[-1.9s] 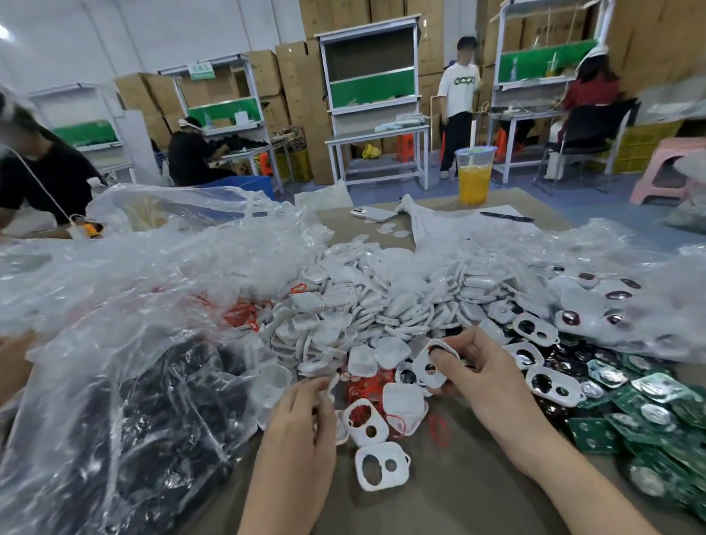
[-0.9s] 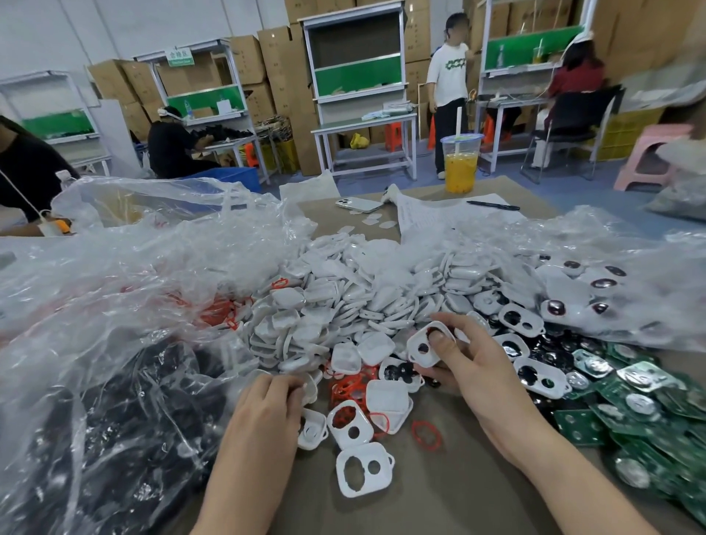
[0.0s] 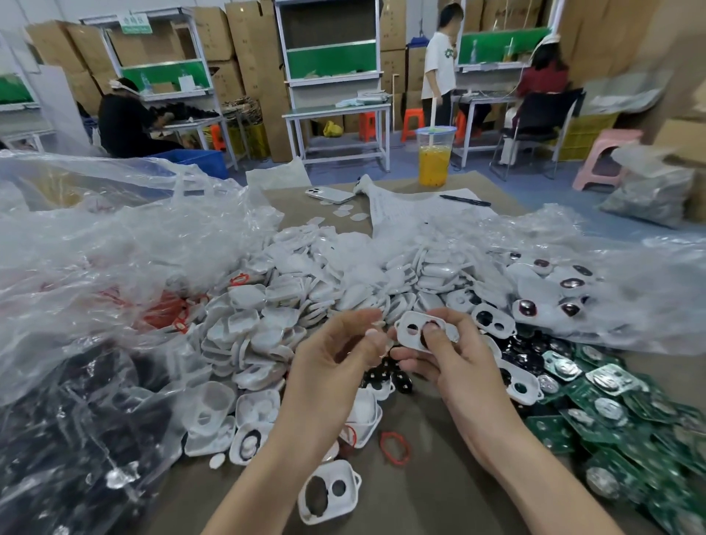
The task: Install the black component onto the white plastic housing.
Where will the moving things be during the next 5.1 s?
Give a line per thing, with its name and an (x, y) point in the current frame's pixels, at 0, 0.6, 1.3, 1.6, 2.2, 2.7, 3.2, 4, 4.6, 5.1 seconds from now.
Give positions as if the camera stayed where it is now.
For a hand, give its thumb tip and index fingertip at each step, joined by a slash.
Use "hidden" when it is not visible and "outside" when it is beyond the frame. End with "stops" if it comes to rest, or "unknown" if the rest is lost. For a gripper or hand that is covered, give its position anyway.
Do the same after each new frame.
white plastic housing with black insert: (425, 331) (406, 339) (395, 345) (393, 348) (394, 346) (391, 351) (390, 355) (395, 342) (398, 349) (399, 353)
left hand: (381, 335)/(382, 320) (381, 335)/(385, 334) (389, 339)/(384, 324) (385, 347)/(391, 326) (386, 347)/(399, 320) (384, 348)/(395, 323) (387, 355)/(394, 324) (386, 338)/(395, 328) (380, 337)/(395, 335) (235, 288)/(240, 274)
right hand: (428, 323)/(422, 314) (409, 332)/(407, 324) (398, 338)/(392, 328) (397, 339)/(388, 331) (398, 340)/(391, 329) (395, 339)/(386, 332) (395, 342)/(386, 332) (399, 336)/(393, 322) (392, 346)/(394, 330) (392, 349)/(396, 335)

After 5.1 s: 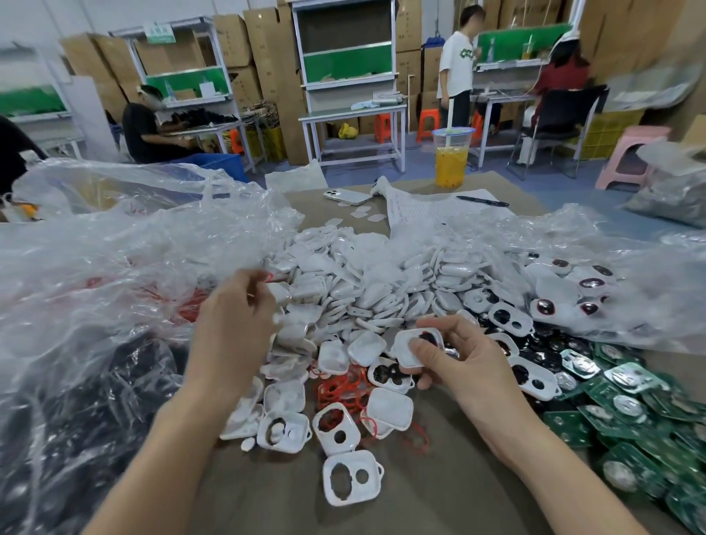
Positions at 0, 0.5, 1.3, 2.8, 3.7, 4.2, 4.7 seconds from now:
white plastic housing with black insert: (418, 346) (418, 348) (423, 343) (445, 408) stops
transparent film insert: hidden hidden (358, 291) (405, 313) (407, 324) (414, 323) (414, 327)
left hand: (263, 284)/(267, 272) (223, 298)/(220, 305) (360, 290)/(364, 275) (385, 313)/(391, 316) (387, 320)/(393, 301) (393, 322)/(395, 303) (397, 325)/(400, 305)
right hand: (411, 343)/(415, 330) (414, 343)/(415, 329) (414, 335)/(419, 324) (418, 308)/(408, 293) (432, 315)/(413, 305) (430, 313)/(422, 297) (430, 318)/(417, 301)

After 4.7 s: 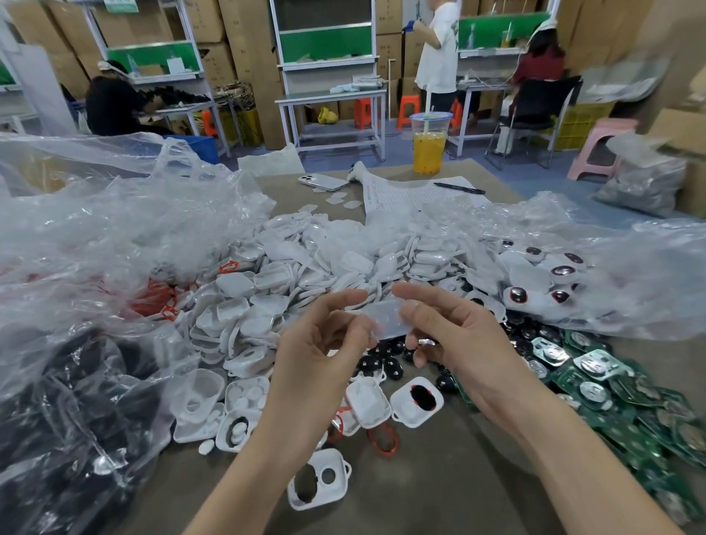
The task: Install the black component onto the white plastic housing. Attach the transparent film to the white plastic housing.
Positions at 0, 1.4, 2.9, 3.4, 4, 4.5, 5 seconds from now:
transparent film insert: (385, 319) (383, 317) (413, 397) (418, 396) (425, 399) (422, 402) (420, 403)
left hand: (367, 317)/(370, 296) (367, 320)/(372, 298) (407, 371)/(415, 357) (402, 359)/(415, 351) (414, 375)/(422, 359) (410, 377)/(416, 369) (391, 401)/(421, 404)
right hand: (401, 310)/(389, 291) (406, 310)/(392, 290) (426, 426)/(411, 325) (419, 423)/(406, 331) (419, 426)/(418, 365) (419, 423)/(426, 406) (421, 425)/(425, 405)

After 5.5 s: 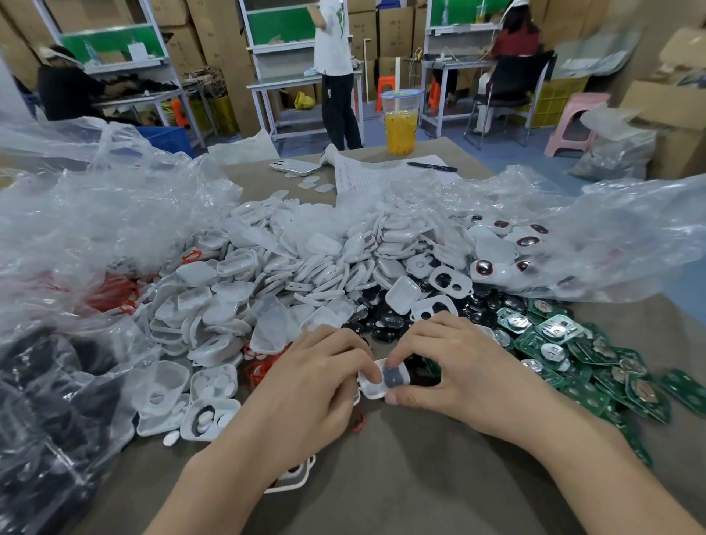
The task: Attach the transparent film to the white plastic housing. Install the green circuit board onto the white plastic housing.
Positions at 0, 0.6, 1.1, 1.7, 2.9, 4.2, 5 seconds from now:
empty white housing with two holes: (289, 472) (289, 472) (233, 437) (216, 429) hidden hidden hidden
left hand: (349, 372)/(375, 386) (341, 368)/(364, 387) (374, 400)/(368, 350) (357, 391)/(367, 385) (336, 325)/(328, 325) (324, 321)/(334, 308) (302, 343)/(323, 328)
right hand: (385, 399)/(385, 376) (382, 401)/(397, 384) (377, 389)/(391, 375) (377, 391)/(389, 374) (399, 333)/(406, 332) (396, 280)/(392, 257) (487, 366)/(495, 339)

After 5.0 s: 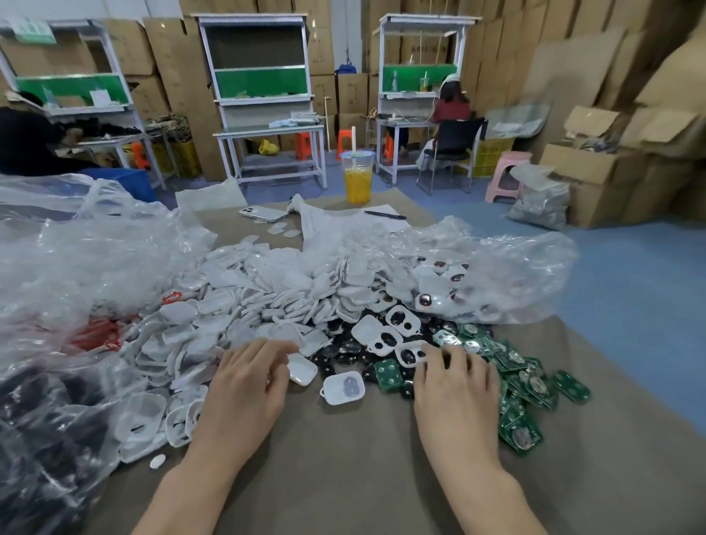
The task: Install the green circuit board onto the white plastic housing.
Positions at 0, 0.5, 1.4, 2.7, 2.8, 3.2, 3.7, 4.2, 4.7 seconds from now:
green circuit board: hidden hidden (306, 321) (306, 330) (307, 333) (302, 343) (301, 347) (305, 332) (300, 340)
left hand: (276, 367)/(294, 354) (274, 366)/(293, 354) (300, 333)/(301, 330) (294, 321)/(298, 324) (293, 323)/(302, 328) (285, 340)/(296, 350) (282, 344)/(294, 354) (289, 324)/(309, 330) (282, 328)/(296, 339)
right hand: (427, 377)/(433, 355) (380, 373)/(398, 342) (318, 320)/(310, 325) (315, 325)/(303, 314) (315, 326)/(302, 314) (310, 334)/(300, 325) (310, 338)/(299, 325) (314, 324)/(305, 317) (307, 330)/(296, 321)

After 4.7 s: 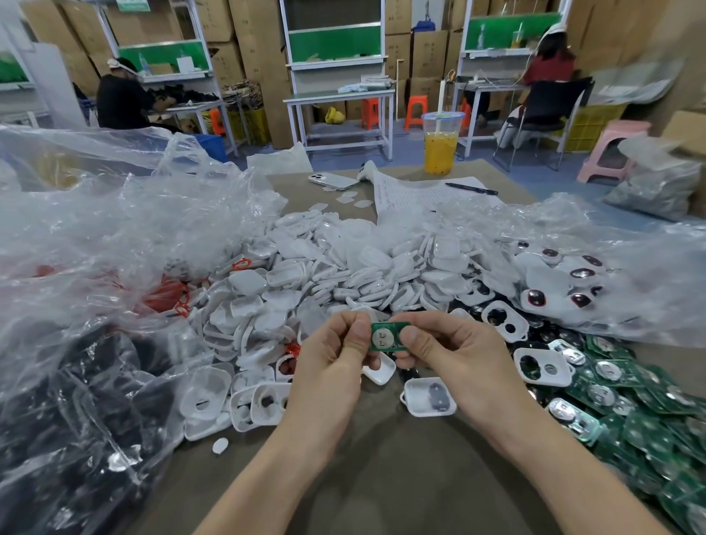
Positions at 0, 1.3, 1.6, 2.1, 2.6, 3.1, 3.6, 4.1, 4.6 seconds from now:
green circuit board: (388, 336) (403, 329) (401, 340) (405, 335) (404, 339) (401, 343) (418, 316) (431, 301) (417, 313)
left hand: (364, 317)/(380, 333) (387, 342)/(383, 342) (387, 355)/(374, 357) (382, 342)/(384, 350) (376, 327)/(389, 348) (376, 333)/(392, 352) (375, 308)/(384, 338) (318, 176)/(307, 151) (393, 302)/(411, 311)
right hand: (400, 327)/(388, 314) (388, 344)/(391, 315) (387, 351)/(383, 333) (388, 346)/(388, 329) (385, 349)/(389, 346) (380, 355)/(389, 353) (412, 320)/(406, 308) (439, 299)/(426, 277) (415, 308)/(405, 294)

